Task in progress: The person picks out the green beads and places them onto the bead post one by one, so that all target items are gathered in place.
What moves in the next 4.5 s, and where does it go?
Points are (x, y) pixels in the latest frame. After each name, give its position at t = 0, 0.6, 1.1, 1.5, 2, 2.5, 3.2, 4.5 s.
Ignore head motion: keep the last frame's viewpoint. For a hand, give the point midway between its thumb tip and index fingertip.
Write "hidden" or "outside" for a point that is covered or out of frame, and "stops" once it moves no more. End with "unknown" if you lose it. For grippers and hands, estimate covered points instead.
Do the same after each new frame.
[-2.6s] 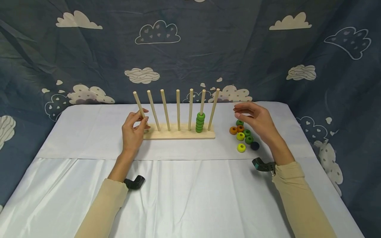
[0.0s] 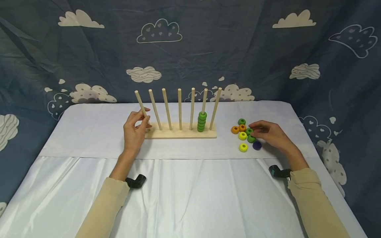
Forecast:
green wooden bead: (249, 132) (249, 131) (250, 129) (251, 127) (252, 122) (250, 118) (247, 112) (237, 103)
right hand: (257, 130) (256, 129) (256, 128) (257, 126) (257, 120) (255, 117) (253, 111) (246, 102)

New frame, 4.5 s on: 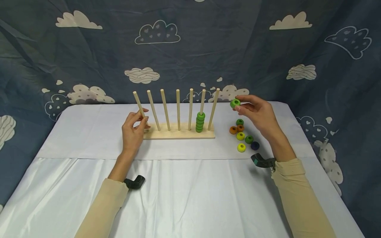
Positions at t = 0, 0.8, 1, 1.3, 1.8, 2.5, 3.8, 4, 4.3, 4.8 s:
green wooden bead: (235, 104) (228, 99) (226, 97) (224, 96) (221, 91) (216, 87) (204, 91) (204, 93) (201, 111) (201, 111)
right hand: (243, 103) (236, 98) (235, 97) (233, 96) (229, 91) (226, 87) (214, 91) (213, 93) (215, 92) (224, 96)

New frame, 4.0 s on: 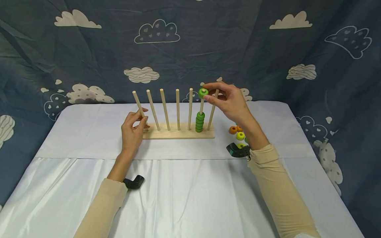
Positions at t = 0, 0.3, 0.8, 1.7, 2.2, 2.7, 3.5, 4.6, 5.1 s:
green wooden bead: (204, 93) (201, 111) stops
green wooden bead: (246, 140) (246, 140) (246, 140) (246, 140) (246, 140) (246, 140) (246, 140) (249, 139) (251, 132)
right hand: (213, 93) (215, 92) (224, 96) (237, 105) (244, 110) (248, 116) (254, 127) (253, 136) (256, 129)

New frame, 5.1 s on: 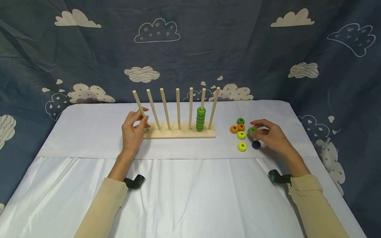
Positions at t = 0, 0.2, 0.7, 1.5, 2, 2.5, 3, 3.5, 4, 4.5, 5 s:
green wooden bead: (252, 132) (252, 129) (250, 123) (242, 110) (237, 104) (233, 98) (229, 91) (223, 86) (215, 85) (208, 87) (206, 87)
right hand: (258, 128) (258, 126) (255, 121) (249, 109) (244, 105) (241, 98) (238, 91) (232, 86) (225, 85) (219, 87) (215, 88)

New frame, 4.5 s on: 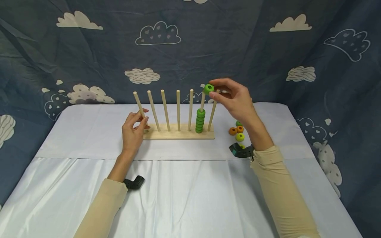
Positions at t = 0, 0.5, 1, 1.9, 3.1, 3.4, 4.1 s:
green wooden bead: (208, 89) (206, 89) (204, 93) (202, 108) stops
right hand: (218, 90) (215, 91) (213, 94) (220, 100) (240, 108) (244, 110) (250, 114)

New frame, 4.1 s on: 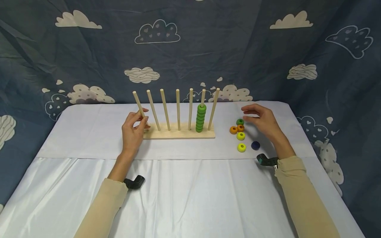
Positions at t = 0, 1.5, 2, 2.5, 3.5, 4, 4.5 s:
green wooden bead: (240, 122) (240, 122) (240, 120) (243, 115) (238, 107) (235, 102) (231, 97)
right hand: (250, 113) (247, 122) (248, 120) (249, 115) (245, 108) (242, 102) (239, 97)

